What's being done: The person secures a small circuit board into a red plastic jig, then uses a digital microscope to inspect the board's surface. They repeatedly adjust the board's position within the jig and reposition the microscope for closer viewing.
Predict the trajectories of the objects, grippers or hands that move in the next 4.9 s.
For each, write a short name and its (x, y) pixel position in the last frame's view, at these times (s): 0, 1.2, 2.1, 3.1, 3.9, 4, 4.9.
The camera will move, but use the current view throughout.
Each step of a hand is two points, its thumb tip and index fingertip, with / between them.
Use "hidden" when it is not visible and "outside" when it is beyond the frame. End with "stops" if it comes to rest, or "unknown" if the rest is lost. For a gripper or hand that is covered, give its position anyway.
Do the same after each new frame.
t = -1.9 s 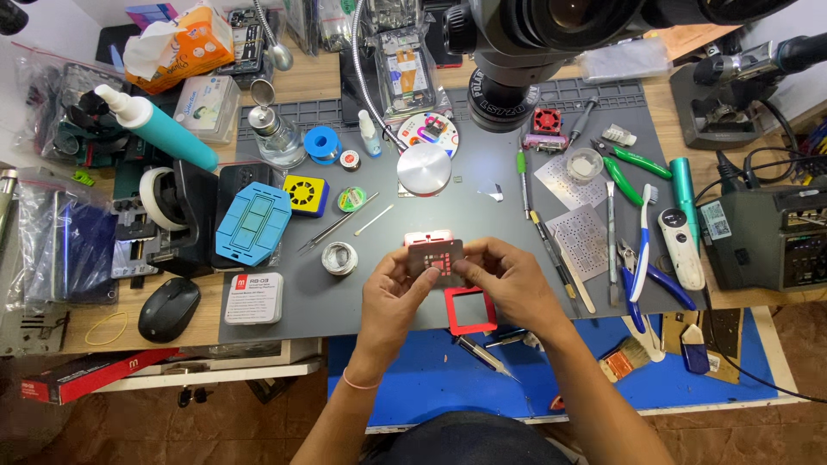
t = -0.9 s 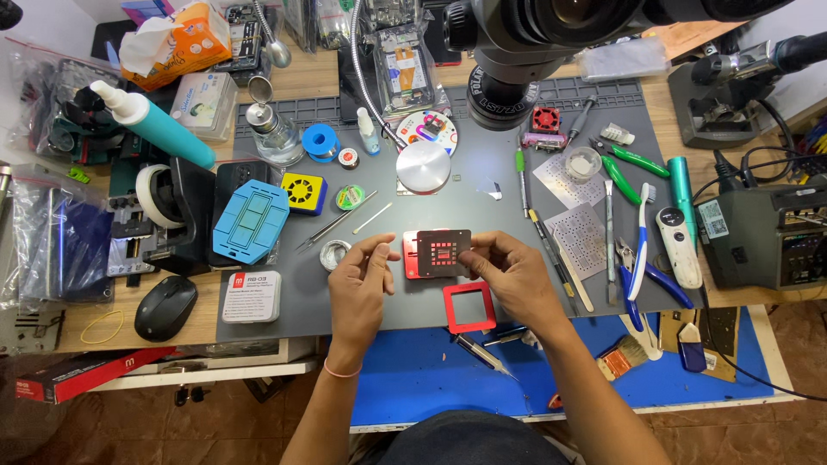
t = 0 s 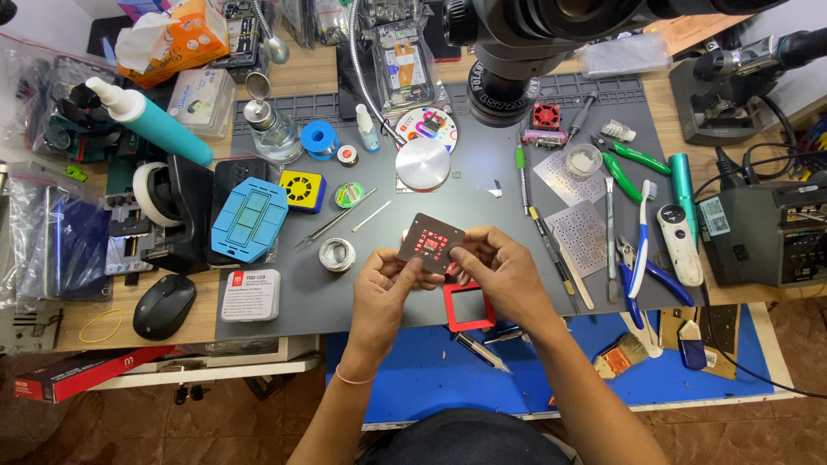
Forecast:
left hand: (418, 260)/(414, 257) (383, 258)/(391, 238) (394, 260)/(408, 243) (414, 250)/(409, 227) (411, 250)/(410, 226) (411, 250)/(410, 225) (410, 243)/(413, 226)
right hand: (453, 253)/(453, 239) (462, 241)/(456, 224) (449, 243)/(445, 224) (439, 256)/(440, 228) (434, 256)/(436, 227) (434, 256)/(436, 227) (673, 236)/(676, 220)

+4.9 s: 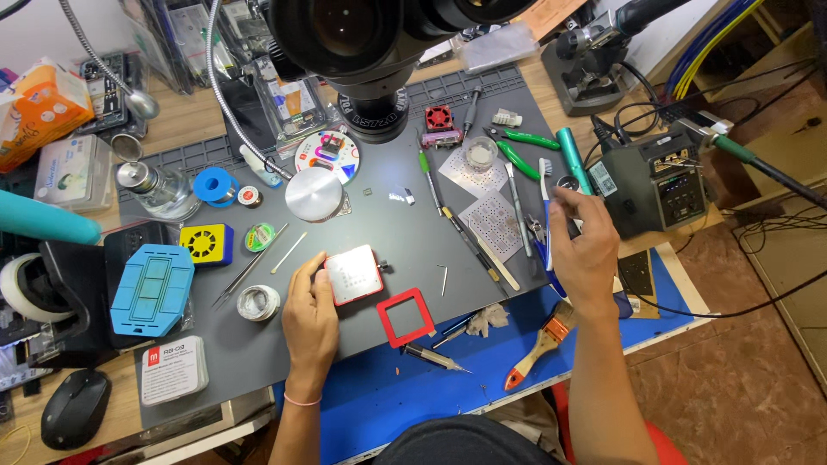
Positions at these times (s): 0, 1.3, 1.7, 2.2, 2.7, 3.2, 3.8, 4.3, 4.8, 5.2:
white handheld magnifier: (570, 207) (551, 197) (384, 264) (369, 282) (381, 267) (398, 255) (372, 289) (374, 281) (377, 264) (376, 265)
left hand: (321, 274)/(322, 255) (364, 304)/(317, 249) (358, 304)/(314, 250) (356, 305)/(316, 254) (355, 305)/(315, 251) (349, 309)/(318, 251) (349, 313)/(321, 252) (349, 313)/(324, 254) (347, 298)/(317, 246) (339, 280)/(321, 245)
right hand: (556, 207)/(555, 192) (539, 214)/(561, 187) (381, 275)/(381, 255) (375, 299)/(364, 270) (379, 282)/(374, 253) (394, 266)/(400, 232) (381, 299)/(370, 275) (375, 296)/(368, 266) (372, 280)/(372, 248) (367, 284)/(369, 249)

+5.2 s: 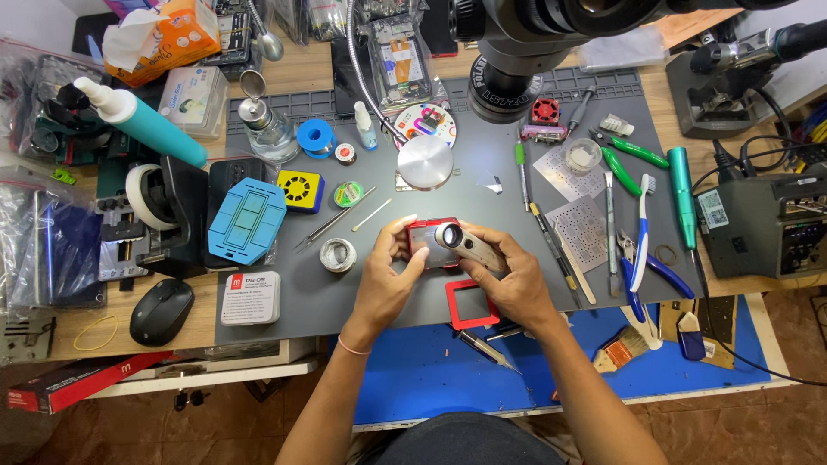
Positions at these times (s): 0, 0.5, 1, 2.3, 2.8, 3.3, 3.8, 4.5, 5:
right hand: (457, 264)/(465, 230) (456, 264)/(464, 232) (459, 267)/(466, 235) (461, 277)/(463, 249) stops

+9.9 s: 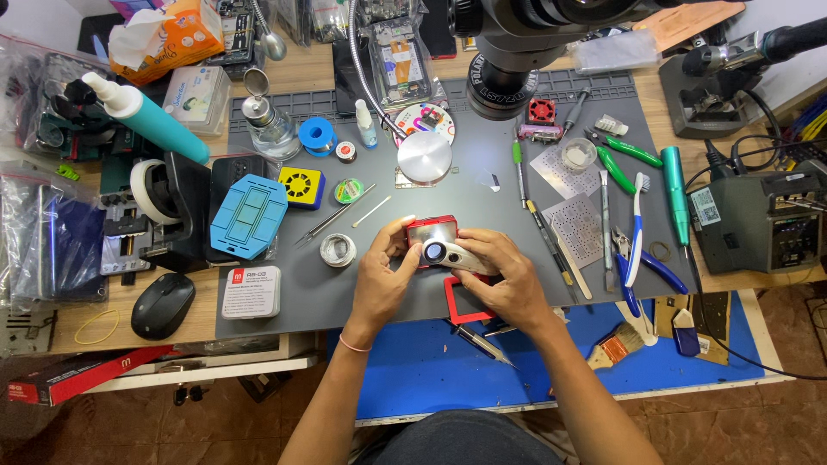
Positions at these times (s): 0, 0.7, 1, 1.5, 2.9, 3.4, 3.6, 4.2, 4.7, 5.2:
white handheld magnifier: (460, 257) (462, 255) (490, 238) (467, 256) (463, 253) (463, 255) (465, 253) (462, 253) (463, 255) (512, 230)
right hand: (457, 271)/(458, 245) (458, 270)/(460, 242) (478, 250)/(490, 223) (460, 272)/(462, 243) (460, 268)/(461, 242) (458, 269)/(461, 241) (460, 267)/(462, 240) (459, 269)/(461, 241) (459, 269)/(461, 243) (501, 237)/(520, 217)

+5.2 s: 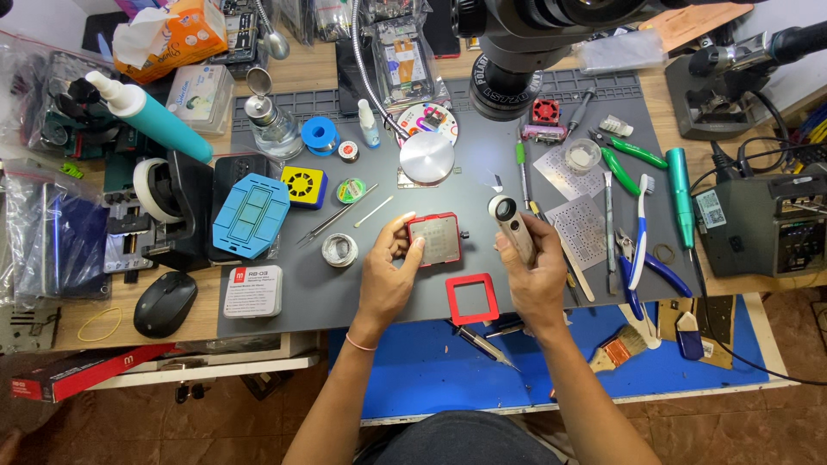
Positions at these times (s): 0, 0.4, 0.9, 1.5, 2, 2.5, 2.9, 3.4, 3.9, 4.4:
white handheld magnifier: (514, 231) (503, 233) (468, 253) (464, 257) (465, 256) (478, 248) (480, 247) (480, 248) (465, 258) (465, 257)
left hand: (420, 242)/(413, 214) (421, 246)/(413, 213) (422, 248)/(413, 211) (421, 249)/(412, 213) (422, 250)/(414, 213) (442, 275)/(414, 213) (433, 267)/(415, 213) (432, 254)/(412, 211) stops
right hand: (504, 238)/(523, 218) (491, 241)/(509, 217) (461, 269)/(465, 239) (462, 270)/(460, 242) (462, 270)/(463, 243) (469, 262)/(474, 234) (473, 261)/(480, 233) (472, 261)/(478, 236) (462, 273)/(460, 245) (462, 272)/(460, 244)

